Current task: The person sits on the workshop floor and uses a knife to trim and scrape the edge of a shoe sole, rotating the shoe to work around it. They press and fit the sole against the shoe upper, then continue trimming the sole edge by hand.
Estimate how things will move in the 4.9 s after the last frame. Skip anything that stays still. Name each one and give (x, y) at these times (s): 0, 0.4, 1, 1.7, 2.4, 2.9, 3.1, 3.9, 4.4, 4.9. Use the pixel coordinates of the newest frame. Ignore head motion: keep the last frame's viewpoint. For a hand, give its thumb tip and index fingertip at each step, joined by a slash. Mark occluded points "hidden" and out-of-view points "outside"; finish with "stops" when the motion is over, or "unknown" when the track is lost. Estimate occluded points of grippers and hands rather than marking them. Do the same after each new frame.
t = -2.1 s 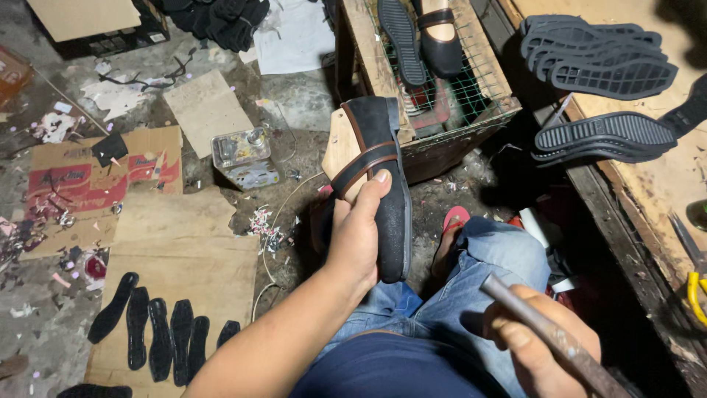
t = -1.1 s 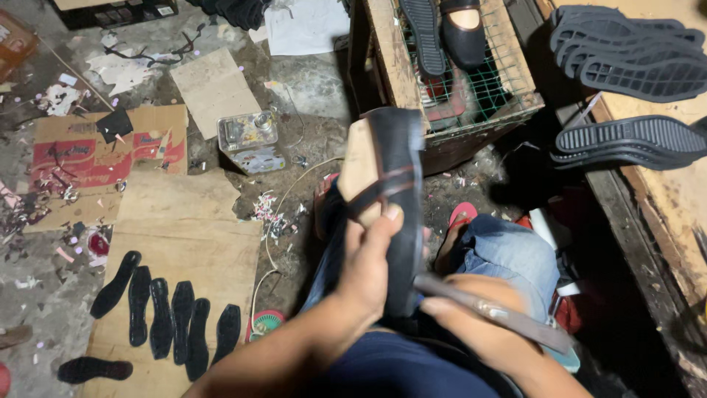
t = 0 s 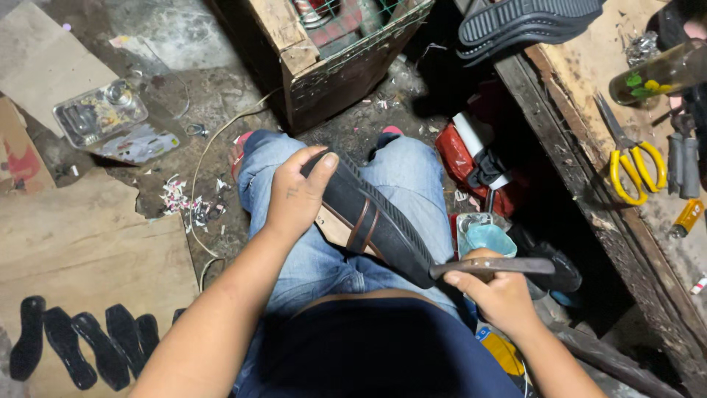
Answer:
black strap shoe on wooden last: (365, 221) (358, 214) (354, 203) (361, 194) (372, 189) (368, 184) (377, 180) (342, 164) stops
cobbler's hammer with wooden handle: (489, 266) (466, 228) (413, 152) (428, 153) (435, 130) (402, 99) (413, 107) (395, 142) (385, 145) (367, 98)
left hand: (334, 159)/(330, 153) (330, 150)/(327, 145) (331, 147)/(331, 140) (330, 138)/(335, 135) (331, 126)/(340, 133) (333, 124)/(339, 133) (326, 111)/(341, 126) (313, 100)/(326, 116) (309, 102)/(321, 119) (315, 106)/(322, 118)
right hand: (454, 279)/(457, 275) (423, 242)/(432, 239) (375, 195)/(387, 195) (393, 177)/(407, 182) (401, 151)/(410, 159) (379, 140)/(393, 144) (380, 142)/(389, 137) (365, 153)/(367, 133) (348, 146)/(365, 131) (340, 120)/(354, 99)

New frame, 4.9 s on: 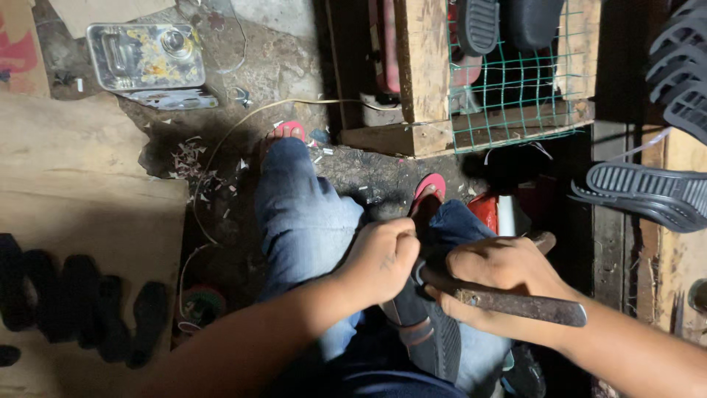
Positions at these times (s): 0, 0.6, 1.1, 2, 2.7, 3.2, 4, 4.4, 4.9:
black strap shoe on wooden last: (420, 321) (419, 386) (478, 319) (486, 287) (471, 257) (476, 269) (473, 249) (467, 256) (455, 252)
cobbler's hammer with wooden handle: (492, 298) outside outside outside (476, 392) outside (482, 366) (485, 379) (498, 351)
left hand: (411, 236)/(410, 247) (419, 347)/(424, 354) (450, 329)/(461, 303) (450, 280)/(431, 275) (445, 270)/(422, 265) (439, 255)/(436, 265) (431, 241)/(426, 242) (429, 247)/(424, 252) (436, 245)/(425, 244)
right hand: (444, 296)/(473, 287) outside outside outside/(443, 387) (440, 361)/(466, 366) (447, 386)/(474, 397) (442, 345)/(465, 353) (452, 339)/(477, 361) (463, 330)/(490, 323)

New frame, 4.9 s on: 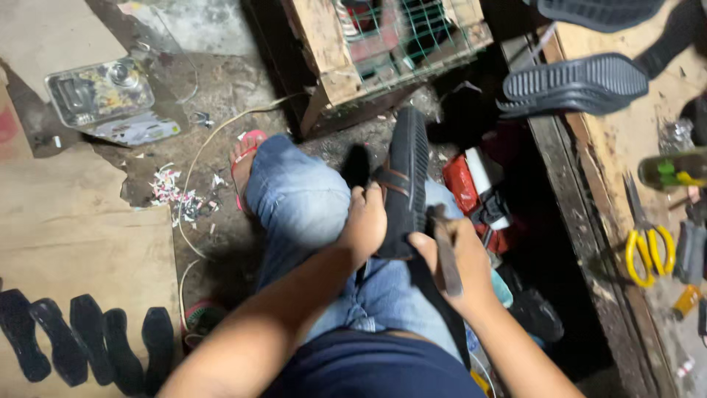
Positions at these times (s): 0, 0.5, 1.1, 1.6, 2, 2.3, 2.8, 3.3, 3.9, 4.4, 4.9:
black strap shoe on wooden last: (400, 186) (330, 255) (325, 274) (334, 274) (330, 273) (326, 263) (327, 259) (334, 266) (340, 266) (326, 267) (327, 262)
cobbler's hammer with wooden handle: (445, 252) (423, 327) (413, 271) (435, 288) (433, 277) (393, 234) (419, 247) (427, 259) (426, 319) (437, 270) (430, 237)
left hand: (377, 182)/(374, 188) (319, 179)/(336, 176) (341, 211)/(335, 184) (353, 214)/(341, 196) (343, 214)/(336, 192) (336, 209)/(331, 185) (318, 197)/(334, 187) (343, 208)/(337, 183) (353, 202)/(338, 178) (322, 160)/(328, 171) (326, 159)/(325, 163)
right hand: (409, 242)/(432, 230) (391, 339)/(409, 318) (376, 302)/(391, 296) (389, 310)/(410, 303) (394, 295)/(411, 286) (364, 279)/(372, 263) (384, 266)/(397, 260) (383, 283)/(404, 280) (369, 323)/(402, 312) (392, 281)/(406, 279) (383, 251)/(407, 252)

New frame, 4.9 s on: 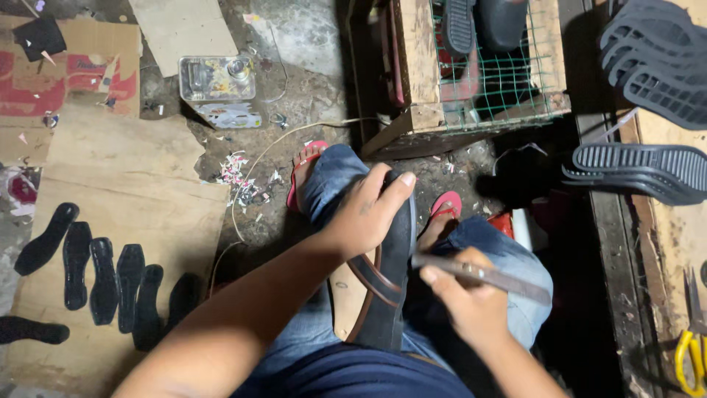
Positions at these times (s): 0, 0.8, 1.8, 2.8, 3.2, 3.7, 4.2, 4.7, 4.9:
black strap shoe on wooden last: (379, 268) (384, 247) (446, 323) (438, 279) (415, 303) (437, 300) (438, 305) (431, 291) (437, 290)
cobbler's hammer with wooden handle: (477, 274) (484, 198) (579, 344) outside (543, 381) (540, 389) outside (525, 343) (541, 342)
left hand: (406, 176)/(399, 180) (410, 167)/(401, 174) (462, 390)/(443, 275) (445, 328)/(478, 258) (424, 354)/(466, 309) (446, 354)/(487, 282) (462, 372)/(482, 317) (470, 364)/(469, 324) (467, 363)/(470, 317)
right hand: (428, 275)/(450, 283) (433, 203)/(444, 208) (492, 358)/(527, 363) (482, 366)/(517, 384) (471, 366)/(503, 379) (465, 376)/(520, 347) outside/(528, 395) (470, 344)/(490, 354) (488, 344)/(508, 354)

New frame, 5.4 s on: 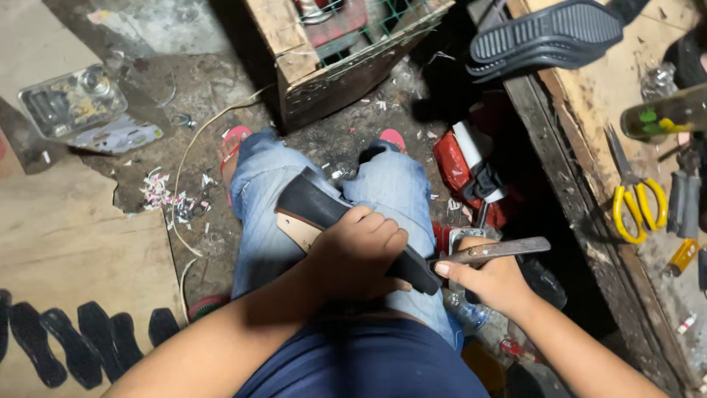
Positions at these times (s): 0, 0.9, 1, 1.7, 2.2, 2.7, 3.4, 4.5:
black strap shoe on wooden last: (353, 232) (359, 245) (361, 244) (366, 246) (364, 254) (341, 241) (330, 233) (352, 207)
cobbler's hammer with wooden handle: (488, 251) (477, 236) (492, 257) (500, 273) (492, 295) (470, 275) (431, 210) (418, 243)
left hand: (401, 293)/(394, 251) (407, 304)/(408, 242) (408, 304)/(407, 248) (416, 302)/(409, 251) (385, 273)/(381, 226) (321, 197)/(292, 162) (320, 194)/(289, 155) (312, 210)/(286, 182)
right hand: (442, 269)/(465, 274) (434, 263)/(443, 259) (449, 275)/(461, 279) (458, 279)/(463, 286) (443, 309)/(480, 312) (418, 288)/(448, 296) (386, 245)/(400, 245) (406, 292)/(410, 274)

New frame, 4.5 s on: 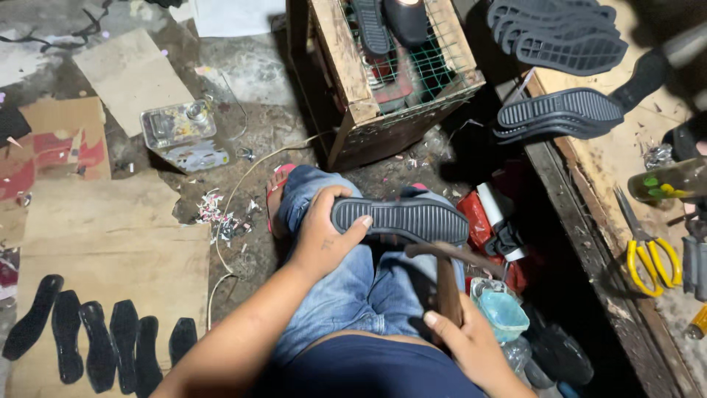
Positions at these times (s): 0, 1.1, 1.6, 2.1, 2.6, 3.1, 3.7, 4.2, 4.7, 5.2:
cobbler's hammer with wooden handle: (446, 271) (577, 256) (586, 334) (548, 266) (460, 269) (661, 377) (483, 285) (499, 288) (503, 256) (549, 241)
left hand: (365, 220)/(348, 194) (365, 209)/(352, 193) (361, 210)/(350, 193) (363, 205)/(355, 190) (364, 203)/(360, 187) (396, 242)/(424, 196) (397, 235)/(426, 198) (396, 239)/(427, 200) (397, 239)/(426, 199) (402, 228)/(416, 204)
right hand: (433, 315)/(436, 301) (469, 314)/(474, 296) (451, 303)/(454, 276) (462, 287)/(457, 274) (455, 320)/(464, 313) (640, 381)/(652, 328) (474, 315)/(498, 308) (481, 310)/(497, 309) (500, 299)/(509, 297) (521, 299)/(519, 302)

